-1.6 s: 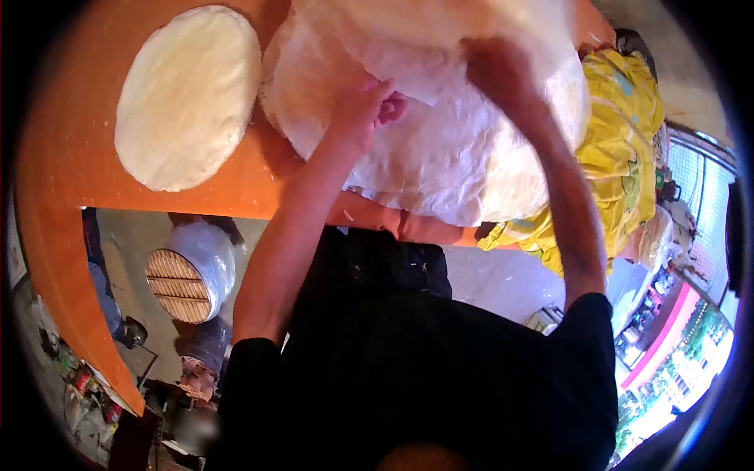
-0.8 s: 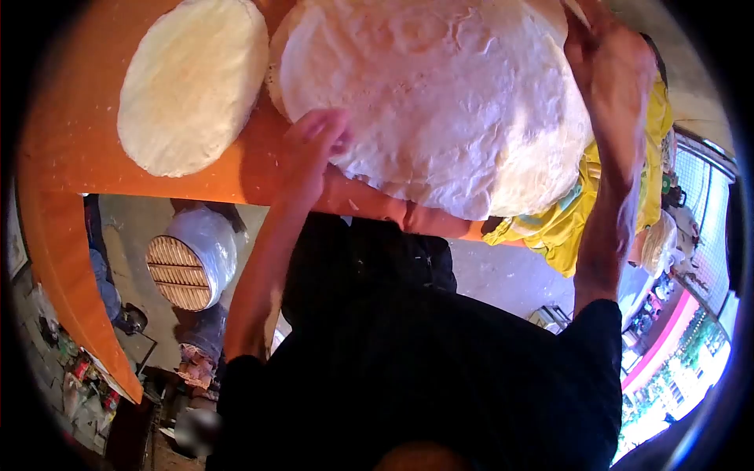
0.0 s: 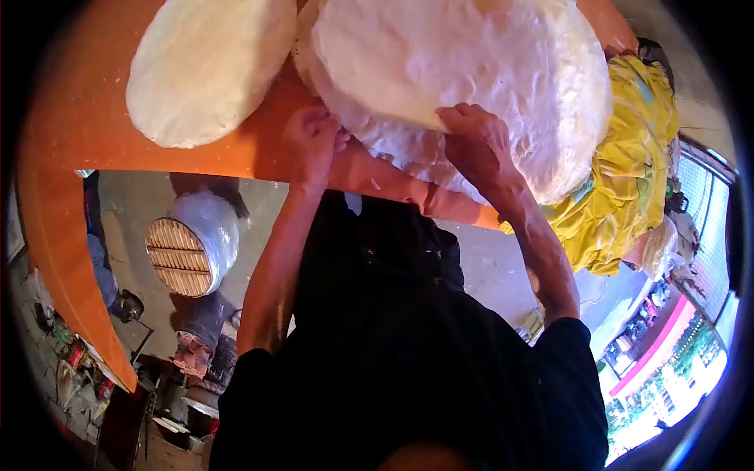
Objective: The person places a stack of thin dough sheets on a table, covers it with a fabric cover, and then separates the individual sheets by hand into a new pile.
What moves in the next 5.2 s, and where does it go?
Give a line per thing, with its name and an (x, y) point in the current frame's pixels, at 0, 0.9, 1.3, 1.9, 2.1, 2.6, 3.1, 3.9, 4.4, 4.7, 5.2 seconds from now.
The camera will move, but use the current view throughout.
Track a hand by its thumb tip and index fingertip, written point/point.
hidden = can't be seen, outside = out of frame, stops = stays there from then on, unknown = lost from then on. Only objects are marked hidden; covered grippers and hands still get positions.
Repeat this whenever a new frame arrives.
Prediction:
bunch of thin round dough sheets: (424, 59) (418, 48) (416, 50) (413, 63) (416, 36) (491, 43) (475, 66) (555, 63) (471, 39) (607, 49) (419, 35)
left hand: (338, 115)/(333, 113) (357, 105)/(359, 82) (367, 99)/(359, 79) (358, 98)/(358, 75) (355, 81)/(367, 66) (394, 115)/(397, 109) (442, 124)/(443, 133) (437, 111)/(440, 105) (363, 102)/(359, 97) (362, 90)/(363, 88) (376, 92)/(380, 90)
right hand: (454, 132)/(449, 126) (439, 115)/(431, 109) (438, 117)/(430, 110) (418, 135)/(420, 107) (459, 105)/(461, 93) (523, 92)/(515, 84) (523, 124)/(513, 107) (606, 93)/(609, 88) (522, 91)/(526, 90) (587, 65)/(584, 43) (438, 102)/(441, 99)

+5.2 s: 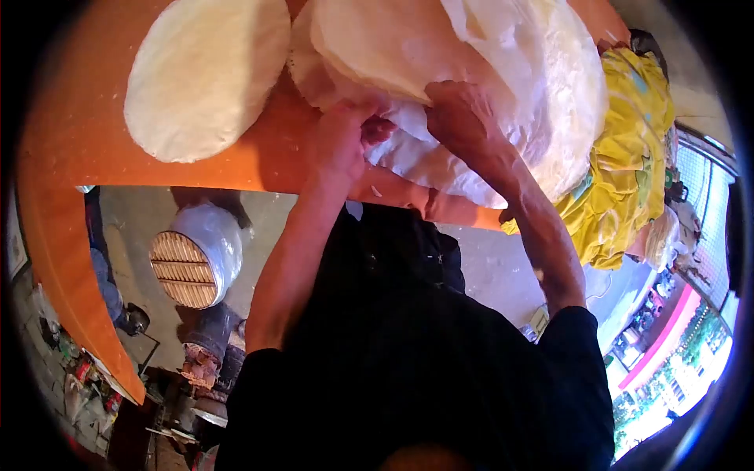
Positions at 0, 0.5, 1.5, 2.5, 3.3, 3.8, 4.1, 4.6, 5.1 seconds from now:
bunch of thin round dough sheets: (412, 41) (411, 36) (402, 86) (204, 63) (210, 72) (207, 65) stops
bunch of thin round dough sheets: hidden hidden hidden hidden (442, 23) (434, 24) (465, 21) (469, 34) (453, 53)
left hand: (372, 101)/(376, 98) (374, 87)/(386, 81) (293, 124)/(320, 104) (104, 122)/(117, 105) (143, 137)/(134, 133) (181, 167)/(171, 162) (326, 165)/(319, 151) (388, 167)/(383, 155) (391, 114)/(428, 112)
right hand: (435, 108)/(437, 104) (416, 96)/(420, 81) (503, 91)/(493, 83) outside (539, 70)/(545, 72) (521, 52)/(523, 65) (572, 45)/(562, 44) (560, 63)/(561, 64) (602, 63)/(597, 41)

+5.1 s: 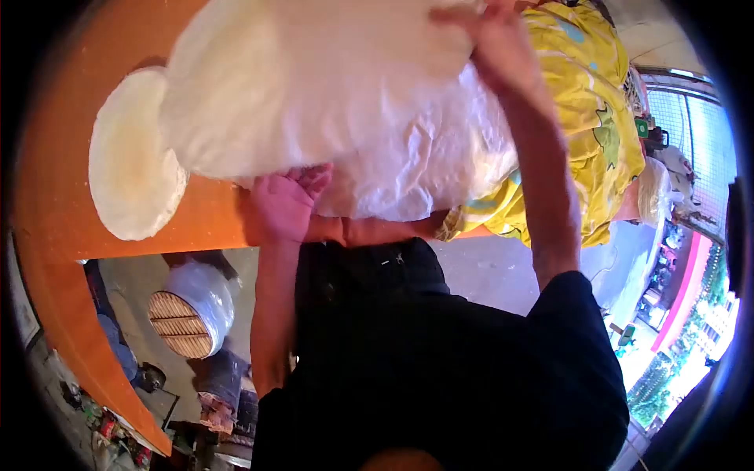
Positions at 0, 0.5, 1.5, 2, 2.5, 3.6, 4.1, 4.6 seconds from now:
bunch of thin round dough sheets: (312, 82) (335, 111) (355, 108) (390, 123) (392, 120) (377, 69) (384, 68) (210, 69)
left hand: (265, 164)/(301, 149) (274, 190)/(273, 178) (274, 187)/(296, 174) (329, 192)/(328, 189) (315, 196)/(320, 199) (294, 195)/(309, 196) (293, 206)/(307, 207) (292, 187)/(311, 187)
right hand: (441, 15)/outside (426, 139)/(437, 116) (468, 103)/(466, 107) (479, 157)/(492, 155) (479, 135)/(473, 135) (464, 67)/(476, 71) (476, 51)/(480, 46) unknown

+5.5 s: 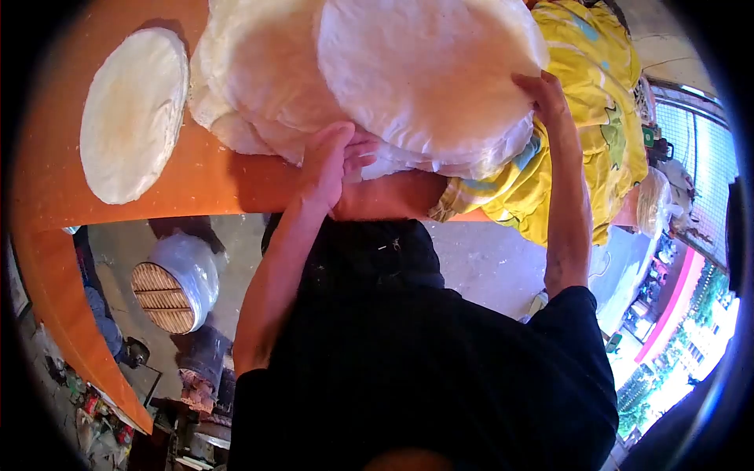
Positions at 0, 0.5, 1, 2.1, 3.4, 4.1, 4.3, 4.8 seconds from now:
bunch of thin round dough sheets: (430, 65) (430, 69) (422, 30) (313, 42) hidden (360, 105) (372, 115) (371, 120)
left hand: (347, 124)/(361, 125) (370, 127)/(375, 122) (376, 117)/(385, 110) (295, 127)/(300, 130) (268, 128)/(279, 117) (299, 205)/(307, 198) (297, 205)/(311, 196) (283, 183)/(305, 168)
right hand: (516, 76)/(511, 70) (480, 74)/(509, 41) (449, 89)/(449, 85) (309, 101)/(312, 98) outside (402, 199)/(393, 194) (416, 216)/(395, 202) (384, 232)/(374, 199)

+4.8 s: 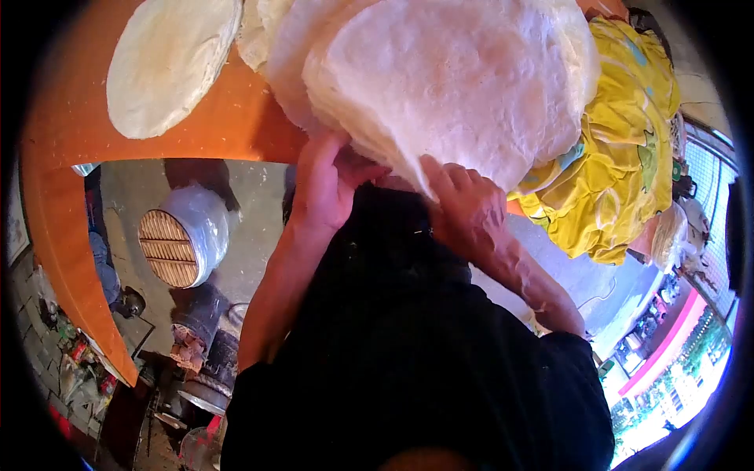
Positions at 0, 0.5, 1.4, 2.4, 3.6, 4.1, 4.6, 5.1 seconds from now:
bunch of thin round dough sheets: (442, 82) (589, 59) (375, 52) (318, 66) (318, 55) (346, 53) (343, 52) (336, 56)
left hand: (337, 128)/(362, 118) (305, 138)/(287, 125) (289, 121)/(303, 111) (169, 125)/(197, 93) (229, 99)/(228, 85) (264, 100)/(250, 81) (246, 77)/(245, 86) (256, 99)/(243, 96)
right hand: (433, 200)/(431, 163) (629, 49)/(621, 31) (367, 144)/(358, 133) outside (414, 19)/(421, 6) (455, 80)/(452, 69) (435, 9)/(440, 19) (440, 10)/(433, 21)

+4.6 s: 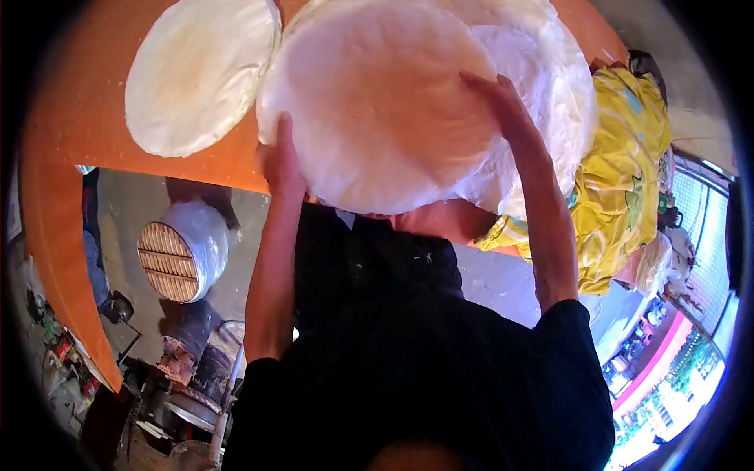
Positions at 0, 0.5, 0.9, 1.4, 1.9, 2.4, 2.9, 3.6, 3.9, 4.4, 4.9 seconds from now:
bunch of thin round dough sheets: (379, 104) (373, 108) (340, 78) (197, 74) (204, 70) (209, 58) stops
bunch of thin round dough sheets: hidden hidden hidden (496, 91) (496, 91) (496, 91) (527, 87) (497, 17) (478, 22) (456, 23) (455, 49)
left hand: (286, 116)/(279, 121) (294, 140)/(278, 132) (225, 104)/(219, 95) (132, 111)/(131, 110) (141, 124)/(137, 142) (167, 127)/(164, 120) (398, 141)/(396, 133) (421, 67)/(424, 68) (436, 65)/(436, 67) (444, 54)/(450, 58) (379, 129)/(378, 128)
right hand: (469, 75)/(469, 82) (475, 80)/(464, 85) (475, 15)/(467, 14) (252, 21)/(262, 16) (258, 24)/(268, 10) (472, 202)/(485, 153) (602, 145)/(598, 138) (531, 67)/(526, 60) (490, 72)/(482, 60) (486, 70)/(483, 61) (501, 97)/(497, 89)

